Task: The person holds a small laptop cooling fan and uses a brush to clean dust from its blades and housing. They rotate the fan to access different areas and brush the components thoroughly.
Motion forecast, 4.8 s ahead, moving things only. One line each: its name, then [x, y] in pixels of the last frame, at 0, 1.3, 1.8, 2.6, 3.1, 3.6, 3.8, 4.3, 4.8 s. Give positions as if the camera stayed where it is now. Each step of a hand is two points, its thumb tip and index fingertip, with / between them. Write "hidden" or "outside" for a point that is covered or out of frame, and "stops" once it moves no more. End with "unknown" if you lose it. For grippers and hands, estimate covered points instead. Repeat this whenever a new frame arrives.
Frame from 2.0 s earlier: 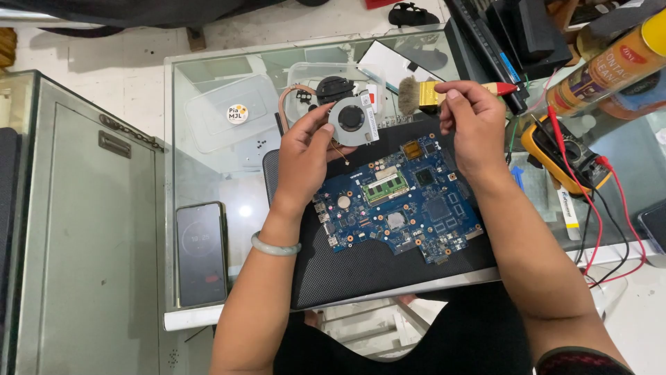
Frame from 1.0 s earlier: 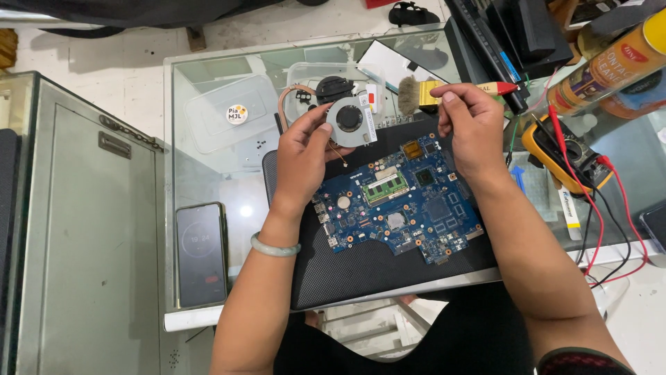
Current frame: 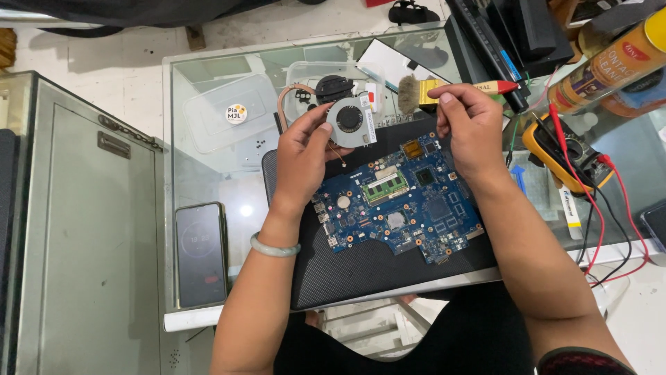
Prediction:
small silver laptop cooling fan: [351, 121] [360, 130] [356, 124] [351, 121] [354, 122] [357, 124] [357, 125] [358, 125] [363, 131]
left hand: [325, 129]/[333, 106] [335, 135]/[345, 113] [329, 130]/[337, 110] [326, 125]/[335, 105] [330, 126]/[339, 107] [332, 129]/[340, 108] [331, 130]/[341, 107] [331, 129]/[340, 108] [338, 134]/[348, 113]
right hand: [444, 96]/[429, 93] [380, 150]/[362, 123] [419, 124]/[413, 148] [467, 83]/[455, 80] [466, 100]/[433, 61] [471, 108]/[399, 90] [473, 107]/[399, 92] [471, 107]/[397, 94] [390, 165]/[375, 113]

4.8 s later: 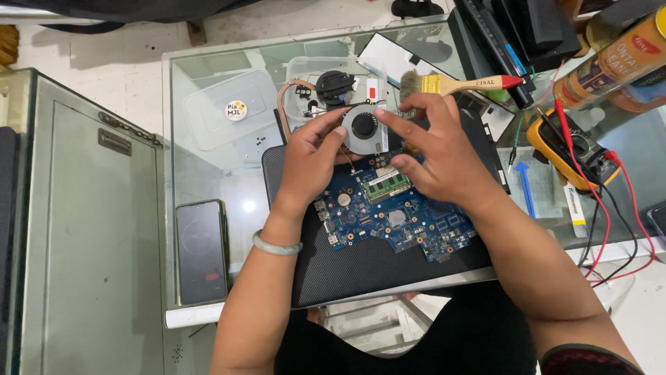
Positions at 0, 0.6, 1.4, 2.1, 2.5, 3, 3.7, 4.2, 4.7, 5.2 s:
left hand: [338, 130]/[349, 109] [337, 131]/[347, 109] [335, 127]/[343, 106] [335, 128]/[343, 106] [334, 127]/[342, 106] [334, 128]/[342, 105] [348, 139]/[343, 94] [353, 140]/[350, 98] [352, 140]/[351, 103] [346, 142]/[347, 102]
right hand: [391, 163]/[375, 110] [378, 168]/[401, 166] [469, 88]/[390, 100] [468, 89]/[390, 106] [468, 90]/[390, 107] [466, 90]/[391, 107] [464, 89]/[394, 103] [417, 138]/[391, 97] [380, 164]/[369, 116] [463, 110]/[434, 136]

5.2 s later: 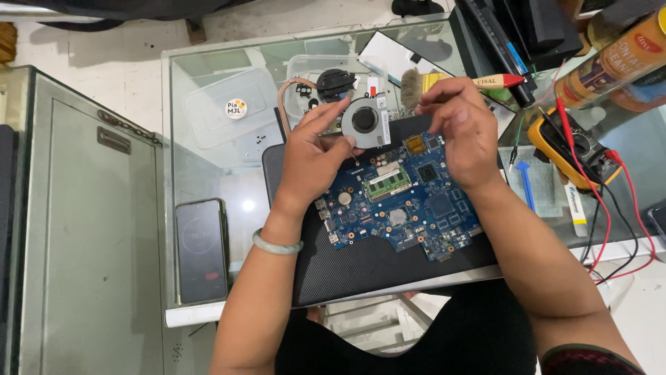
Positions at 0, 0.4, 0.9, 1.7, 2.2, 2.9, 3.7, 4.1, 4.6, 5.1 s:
small silver laptop cooling fan: [365, 122] [362, 120] [384, 139] [372, 126] [371, 127] [394, 145] [388, 141] [385, 139] [388, 139] [373, 126]
left hand: [347, 141]/[347, 101] [343, 140]/[341, 97] [365, 152]/[367, 109] [358, 141]/[357, 103] [352, 143]/[352, 102] [372, 159]/[377, 115] [367, 150]/[370, 115] [368, 152]/[371, 115] [371, 152]/[374, 113] [359, 140]/[357, 104]
right hand: [464, 109]/[434, 135] [489, 71]/[451, 81] [457, 89]/[380, 105] [422, 132]/[393, 96] [406, 136]/[406, 155] [446, 79]/[363, 100] [348, 198]/[336, 139] [415, 142]/[391, 88] [464, 83]/[400, 79] [378, 164]/[364, 117]

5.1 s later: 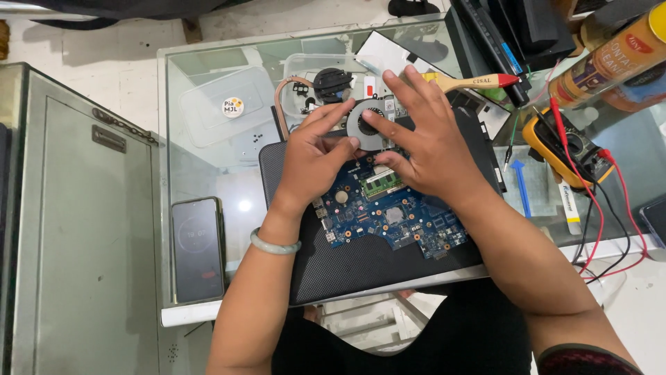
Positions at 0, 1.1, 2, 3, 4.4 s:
small silver laptop cooling fan: [369, 124] [395, 144] [362, 113] [373, 122] [365, 114]
left hand: [356, 138]/[354, 101] [377, 157]/[379, 118] [348, 130]/[341, 93] [354, 140]/[352, 98] [347, 135]/[341, 94]
right hand: [375, 161]/[361, 115] [445, 80]/[363, 92] [416, 115]/[403, 81] [459, 88]/[416, 80] [365, 146]/[369, 106]

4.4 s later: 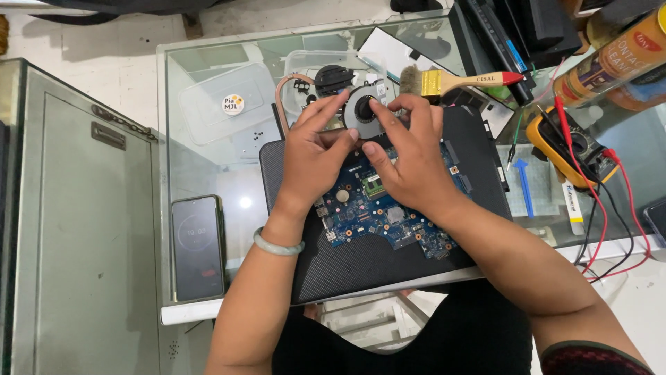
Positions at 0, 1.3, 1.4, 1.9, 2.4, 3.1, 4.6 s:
small silver laptop cooling fan: [366, 111] [400, 145] [400, 145] [399, 144] [376, 118] stops
left hand: [348, 133]/[343, 91] [380, 158]/[386, 120] [380, 158]/[386, 119] [379, 157]/[385, 118] [360, 137]/[356, 97] stops
right hand: [367, 144]/[371, 103] [452, 78]/[372, 83] [455, 79]/[372, 82] [457, 78]/[374, 78] [482, 70]/[426, 70] [471, 82]/[425, 76] [395, 136]/[379, 109]

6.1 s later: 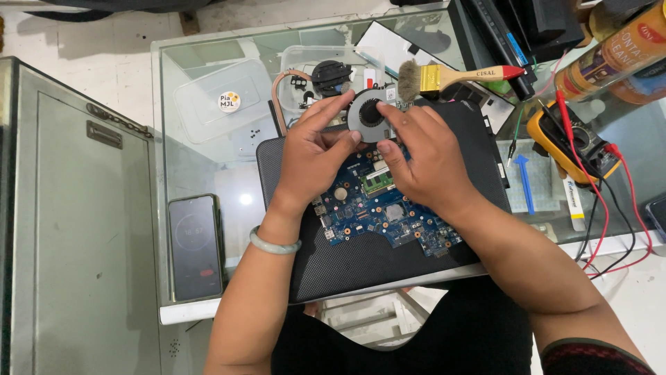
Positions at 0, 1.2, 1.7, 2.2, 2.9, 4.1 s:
small silver laptop cooling fan: [370, 116] [403, 144] [396, 139] [367, 112] stops
left hand: [356, 135]/[351, 91] [382, 159]/[384, 118] [377, 154]/[378, 114] [354, 131]/[347, 91] [350, 134]/[344, 91] [352, 132]/[349, 95]
right hand: [382, 139]/[377, 104] [450, 73]/[367, 80] [456, 84]/[389, 73] [382, 143]/[363, 107] [399, 136]/[376, 104] [374, 156]/[363, 109]

